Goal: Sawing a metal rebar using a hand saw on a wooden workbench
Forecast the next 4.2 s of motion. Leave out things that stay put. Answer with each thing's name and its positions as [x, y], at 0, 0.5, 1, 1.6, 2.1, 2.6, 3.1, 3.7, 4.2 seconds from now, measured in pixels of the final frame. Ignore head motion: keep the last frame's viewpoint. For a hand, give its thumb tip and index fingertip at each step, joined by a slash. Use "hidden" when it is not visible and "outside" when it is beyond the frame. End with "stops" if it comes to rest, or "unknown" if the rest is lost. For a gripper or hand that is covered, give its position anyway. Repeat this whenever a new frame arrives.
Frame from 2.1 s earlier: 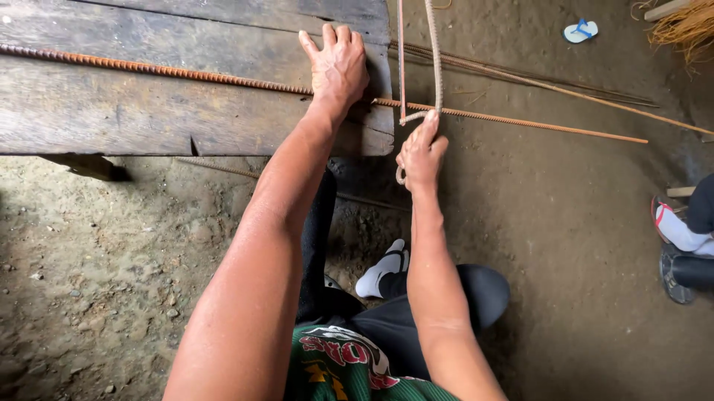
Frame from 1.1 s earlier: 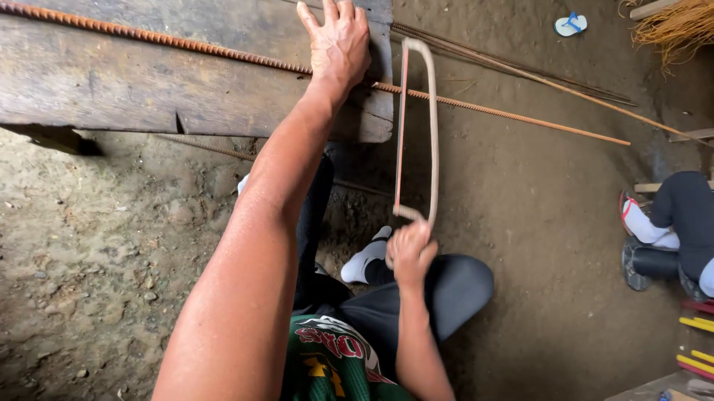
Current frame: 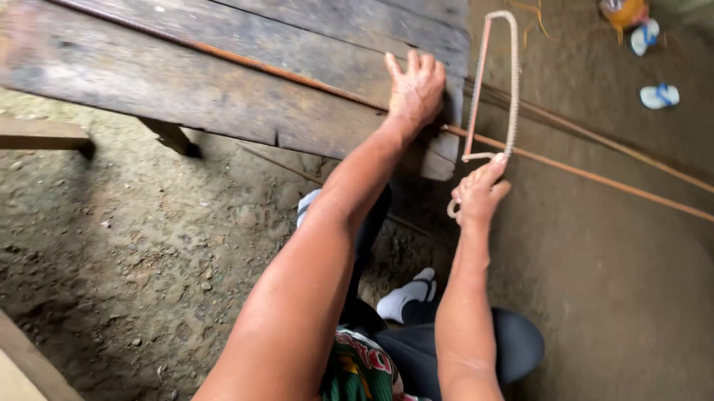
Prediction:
hacksaw with bent rebar frame: [493, 102] [475, 193] [468, 196] [476, 154] [492, 109] [474, 189] [494, 106] [497, 126] [458, 148]
left hand: [432, 83]/[433, 72] [430, 86]/[434, 74] [427, 90]/[432, 75] [426, 89]/[431, 73] [427, 85]/[431, 73] [428, 87]/[432, 76] [437, 133]/[448, 100] [455, 135]/[453, 76] [453, 135]/[452, 74]
right hand: [501, 168]/[484, 187] [470, 276]/[448, 248] [457, 289]/[446, 267] [468, 236]/[455, 210] [489, 174]/[473, 167] [466, 271]/[452, 270] [479, 171]/[458, 187] [484, 195]/[463, 185] [449, 241]/[439, 218]

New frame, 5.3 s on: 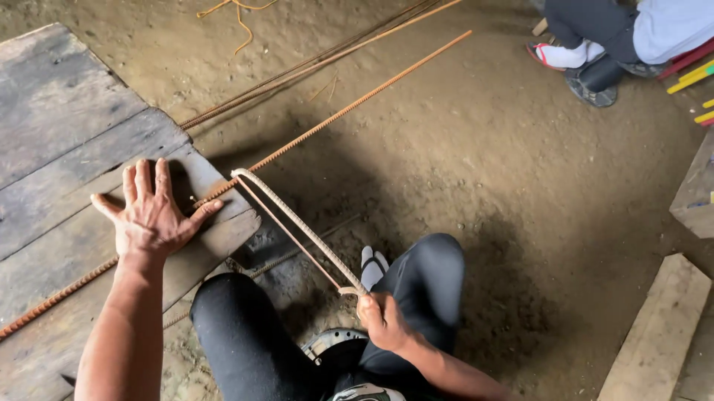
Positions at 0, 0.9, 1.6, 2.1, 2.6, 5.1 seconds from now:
hacksaw with bent rebar frame: [303, 237] [285, 211] [281, 206] [279, 206] [300, 222] [245, 136]
left hand: [221, 198]/[163, 154] [220, 195]/[158, 152] [221, 197]/[157, 152] [218, 196]/[152, 153] [216, 198]/[148, 159] [219, 196]/[163, 155]
right hand: [366, 303]/[370, 307] [337, 275]/[326, 268] [332, 271]/[329, 277] [332, 269]/[342, 280] [355, 293]/[361, 293] [302, 183]/[297, 185]

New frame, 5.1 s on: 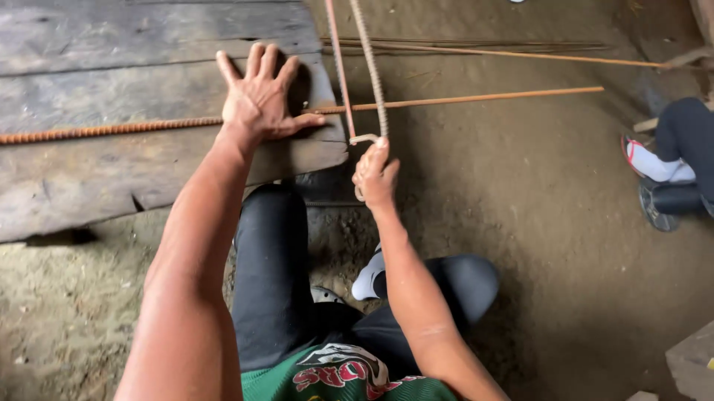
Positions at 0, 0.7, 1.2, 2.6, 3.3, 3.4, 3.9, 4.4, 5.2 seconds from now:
hacksaw with bent rebar frame: [360, 84] [359, 75] [358, 72] [364, 80] [363, 81] [362, 79] [362, 78] [360, 84] [369, 176]
left hand: [327, 123]/[297, 61] [327, 122]/[297, 72] [329, 120]/[301, 72] [329, 120]/[300, 69] [330, 123]/[302, 69] [330, 123]/[302, 68] [323, 123]/[306, 74] [314, 111]/[303, 77] [317, 111]/[302, 75]
right hand: [385, 152]/[377, 152] [376, 152]/[367, 166] [377, 145]/[364, 181] [379, 154]/[361, 182] [387, 150]/[367, 180] [385, 149]/[366, 179] [385, 147]/[365, 178] [381, 150]/[361, 175] [385, 255]/[386, 254]

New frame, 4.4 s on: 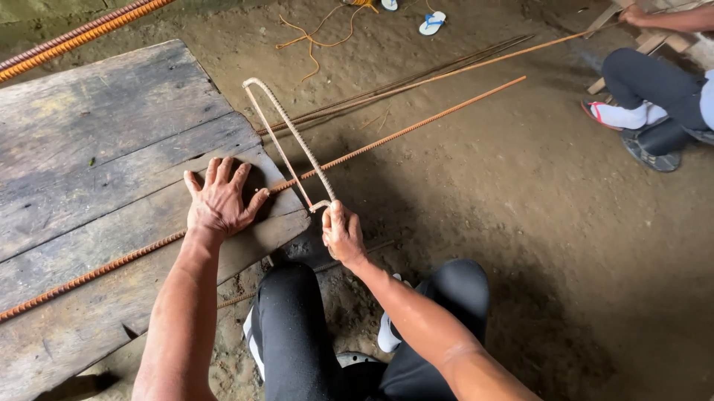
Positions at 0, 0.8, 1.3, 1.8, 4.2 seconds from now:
hacksaw with bent rebar frame: [293, 154] [339, 225] [345, 239] [298, 157] [325, 193]
left hand: [265, 189]/[249, 165] [266, 189]/[247, 164] [276, 196]/[252, 158] [272, 198]/[249, 161] [275, 199]/[232, 159]
right hand: [333, 201]/[325, 229] [379, 294]/[380, 293] [388, 311]/[394, 320] [341, 214]/[336, 236] [372, 251]/[375, 263]

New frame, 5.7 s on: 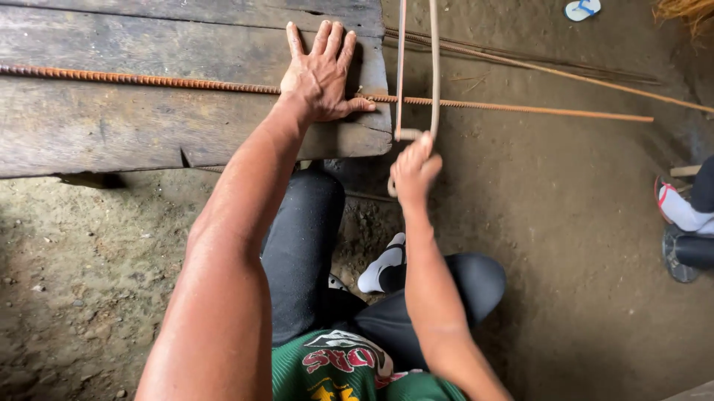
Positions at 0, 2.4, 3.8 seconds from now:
hacksaw with bent rebar frame: [418, 80] [414, 172] [418, 185]
right hand: [429, 156]/[422, 159] [426, 250]/[421, 257] [423, 264]/[422, 281]

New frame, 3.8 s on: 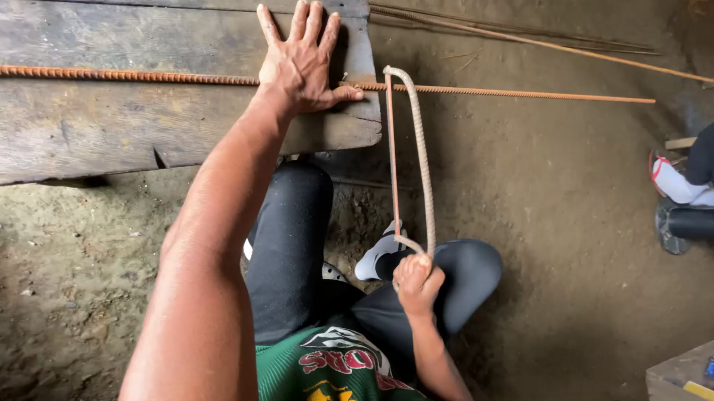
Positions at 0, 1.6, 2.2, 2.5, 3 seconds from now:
hacksaw with bent rebar frame: [409, 173] [405, 150] [410, 35] [408, 37] [408, 46]
left hand: [366, 92]/[335, 12] [367, 93]/[337, 13] [367, 93]/[340, 13] [370, 97]/[344, 20] [371, 100]/[349, 28]
right hand: [417, 253]/[416, 271] [408, 237]/[403, 246] [421, 92]/[413, 117] [423, 89]/[396, 114] [436, 102]/[404, 134]

